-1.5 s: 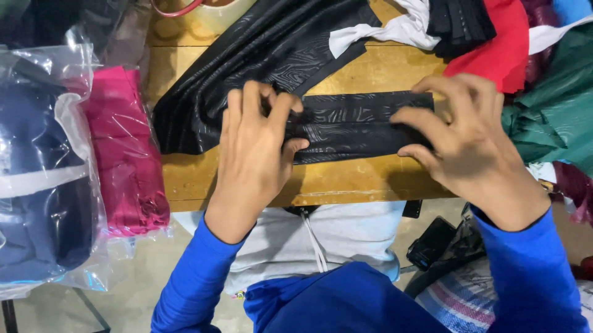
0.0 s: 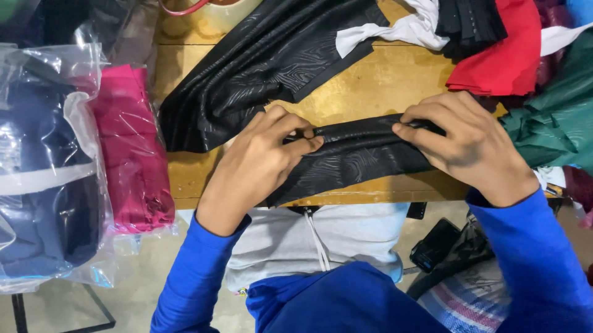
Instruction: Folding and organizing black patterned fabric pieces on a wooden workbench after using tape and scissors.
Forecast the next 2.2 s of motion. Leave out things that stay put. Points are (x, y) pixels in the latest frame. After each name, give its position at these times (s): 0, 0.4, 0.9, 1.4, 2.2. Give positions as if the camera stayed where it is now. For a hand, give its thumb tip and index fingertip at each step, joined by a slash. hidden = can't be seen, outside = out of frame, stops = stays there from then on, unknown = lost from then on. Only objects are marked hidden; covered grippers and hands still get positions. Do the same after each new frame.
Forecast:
narrow black patterned fabric piece: (363, 153) (358, 156) (351, 163) (351, 160) (372, 100)
left hand: (307, 149)/(319, 141) (315, 176)/(316, 147) (324, 169)/(313, 149) (313, 163)/(311, 146) (313, 171)/(327, 162)
right hand: (407, 130)/(399, 126) (388, 157)/(394, 139) (363, 158)/(366, 146) (357, 141)/(348, 130) (400, 106)/(411, 124)

